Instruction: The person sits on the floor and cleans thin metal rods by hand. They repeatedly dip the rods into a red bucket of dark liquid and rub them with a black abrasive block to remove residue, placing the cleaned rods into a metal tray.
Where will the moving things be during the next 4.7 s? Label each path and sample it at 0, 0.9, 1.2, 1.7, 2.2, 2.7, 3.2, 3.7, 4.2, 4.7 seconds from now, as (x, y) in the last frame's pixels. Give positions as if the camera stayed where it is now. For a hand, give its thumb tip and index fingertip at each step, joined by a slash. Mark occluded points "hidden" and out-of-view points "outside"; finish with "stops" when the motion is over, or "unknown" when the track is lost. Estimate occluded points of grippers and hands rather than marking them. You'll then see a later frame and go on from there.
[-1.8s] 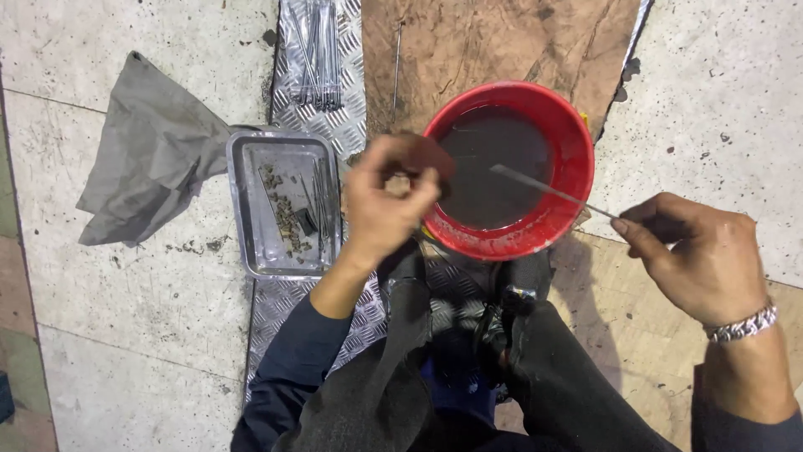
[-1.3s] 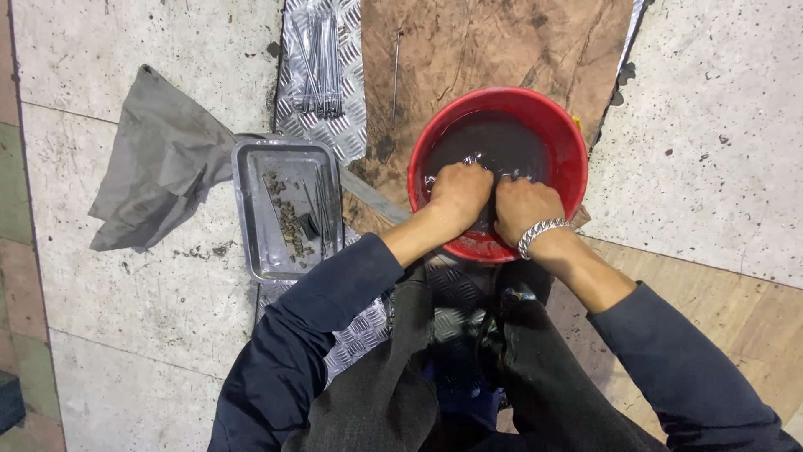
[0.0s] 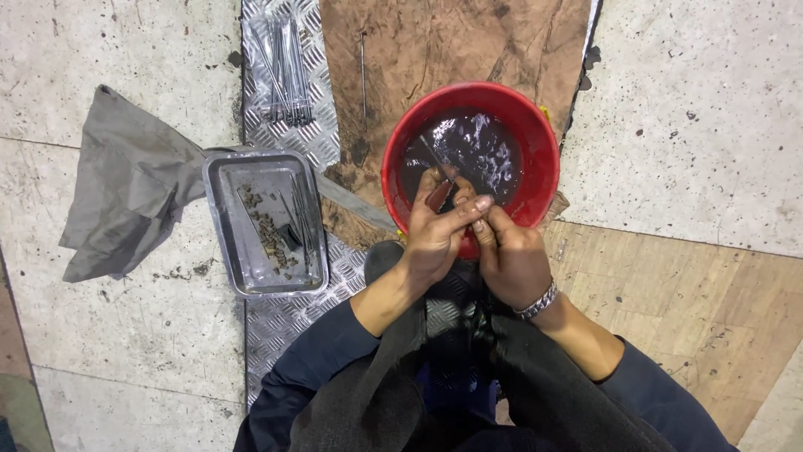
thin metal spoke rod: (452, 176) (447, 193) (446, 197) (449, 194) (452, 201) stops
black and brown abrasive sandpaper piece: (439, 193) (447, 214) (466, 222) (451, 217) (445, 215) (465, 222) (455, 216) (436, 203) (446, 213) (428, 204)
left hand: (483, 203)/(456, 178) (467, 199)/(463, 192) (477, 208)/(473, 199) (455, 195)/(454, 185) (450, 196)/(450, 183) (473, 205)/(471, 192) (460, 201)/(458, 187) (422, 181)/(439, 175) (438, 189)/(449, 183) (416, 183)/(428, 174)
right hand: (477, 221)/(477, 226) (495, 225)/(485, 241) (502, 222)/(491, 253) (508, 222)/(502, 249) (508, 231)/(503, 233) (510, 230)/(506, 229) (511, 224)/(503, 222) (512, 222)/(506, 222) (511, 222)/(502, 220) (508, 227)/(495, 224)

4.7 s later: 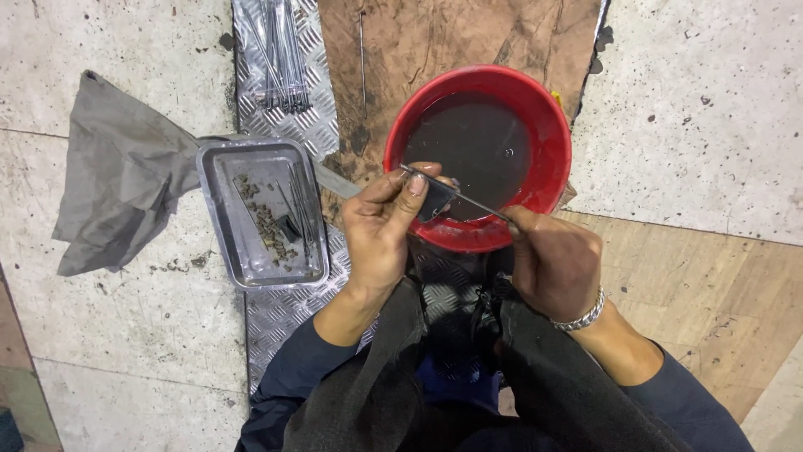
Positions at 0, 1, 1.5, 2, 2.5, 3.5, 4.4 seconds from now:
black and brown abrasive sandpaper piece: (434, 198) (450, 210) (450, 208) (449, 209) (443, 204) (480, 223) (474, 220)
left hand: (422, 177)/(433, 167) (443, 186)/(453, 175) (444, 190)/(452, 180) (442, 186)/(451, 175) (436, 181)/(446, 170) (477, 205)/(485, 193) (474, 208)/(479, 192)
right hand: (517, 222)/(503, 218) (518, 223)/(513, 245) (517, 222)/(506, 244) (517, 223)/(506, 241) (520, 223)/(507, 240) (517, 225)/(511, 227) (523, 216)/(522, 249)

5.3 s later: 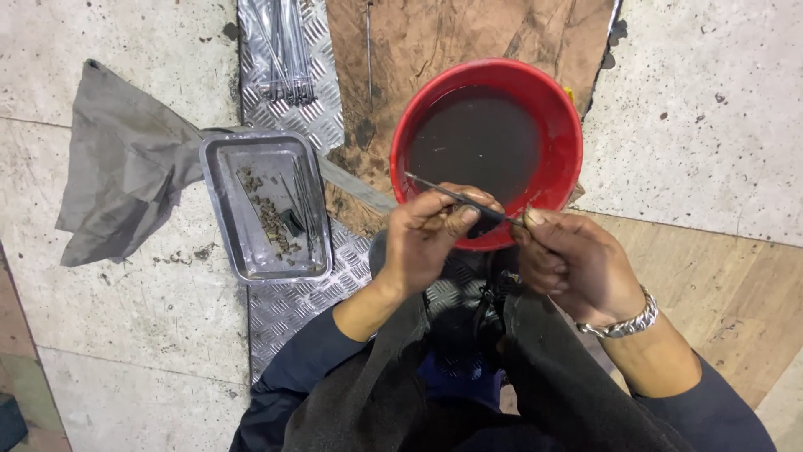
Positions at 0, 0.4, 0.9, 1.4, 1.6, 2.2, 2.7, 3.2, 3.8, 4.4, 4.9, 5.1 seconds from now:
black and brown abrasive sandpaper piece: (481, 221) (449, 206) (471, 218) (445, 200) (476, 223) (465, 220) (443, 204) (443, 203) (444, 200) (466, 212) (453, 202) (454, 202)
left hand: (488, 212)/(491, 200) (451, 189)/(461, 179) (471, 205)/(478, 194) (443, 189)/(453, 179) (476, 213)/(482, 205) (465, 204)/(471, 193) (437, 188)/(441, 175) (442, 187)/(448, 173) (440, 181)/(446, 168) (467, 197)/(472, 186) (447, 184)/(453, 171) (446, 182)/(453, 168)
right hand: (534, 217)/(522, 243) (538, 222)/(526, 248) (534, 217)/(518, 246) (542, 210)/(522, 238) (526, 221)/(514, 255) (507, 231)/(501, 252) (525, 227)/(512, 244) (525, 226)/(511, 244) (528, 220)/(516, 238) (521, 221)/(507, 240) (526, 218)/(513, 237) (527, 218)/(511, 237)

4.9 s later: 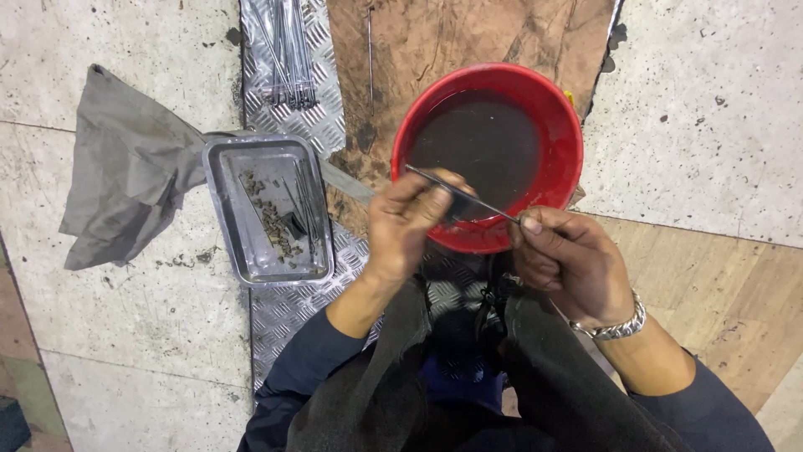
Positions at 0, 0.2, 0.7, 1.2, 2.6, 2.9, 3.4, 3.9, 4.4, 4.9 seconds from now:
thin metal spoke rod: (463, 193) (465, 193) (460, 193) (469, 199) (528, 189) (527, 185) (530, 194) stops
black and brown abrasive sandpaper piece: (455, 205) (456, 204) (479, 217) (466, 215) (500, 231) (501, 227) (518, 214) (551, 188) (537, 203) (547, 198)
left hand: (450, 186)/(456, 173) (449, 185)/(456, 171) (477, 204)/(480, 190) (461, 200)/(464, 185) (479, 240)/(483, 243) (477, 238)/(482, 238) (477, 242)/(482, 247) (473, 241)/(478, 255) (474, 244)/(479, 256) (476, 253)/(489, 259)
right hand: (529, 221)/(515, 239) (530, 220)/(513, 239) (524, 222)/(511, 241) (536, 219)/(521, 239) (494, 214)/(497, 220) (488, 221)/(496, 216) (514, 205)/(519, 202) (549, 177)/(551, 175) (533, 189)/(535, 183) (546, 185)/(557, 183)

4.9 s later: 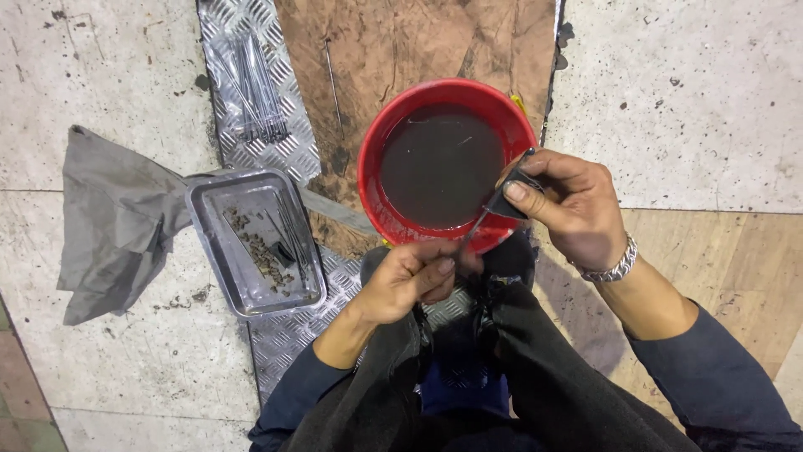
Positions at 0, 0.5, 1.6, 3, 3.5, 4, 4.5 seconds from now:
black and brown abrasive sandpaper piece: (509, 198) (470, 229) (489, 213) (509, 186) (513, 187) (518, 188) (510, 197)
left hand: (449, 260)/(461, 265) (454, 249)/(459, 246) (452, 251)/(460, 247) (451, 254)/(462, 258) (451, 256)/(461, 254) (450, 258)/(459, 261) (446, 260)/(454, 267)
right hand: (506, 186)/(517, 183) (463, 223)/(468, 220) (483, 200)/(484, 203) (502, 176)/(504, 175) (504, 173)/(510, 170) (521, 172)/(514, 179) (512, 180)/(507, 180)

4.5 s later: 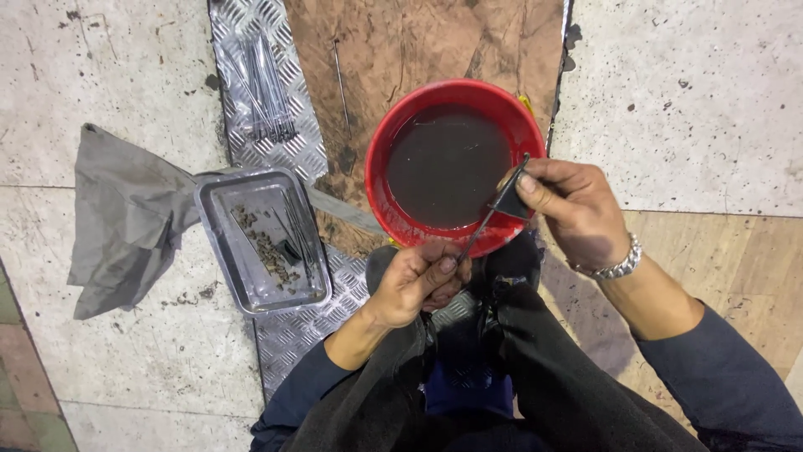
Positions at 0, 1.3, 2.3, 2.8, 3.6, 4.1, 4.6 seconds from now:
thin metal spoke rod: (496, 206) (496, 203) (489, 206) (487, 204) (486, 201) (480, 195) (483, 195)
black and brown abrasive sandpaper piece: (516, 197) (522, 183) (506, 199) (498, 202) (501, 196) (476, 222) (479, 219)
left hand: (451, 259)/(459, 267) (449, 259)/(457, 277) (451, 263)/(452, 256) (451, 263)/(453, 251) (457, 268)/(451, 258) stops
right hand: (518, 181)/(513, 180) (526, 161)/(517, 169) (509, 187)/(510, 190) (498, 187)/(499, 185) (502, 181)/(502, 182) (472, 209)/(477, 211) (475, 205)/(474, 209)

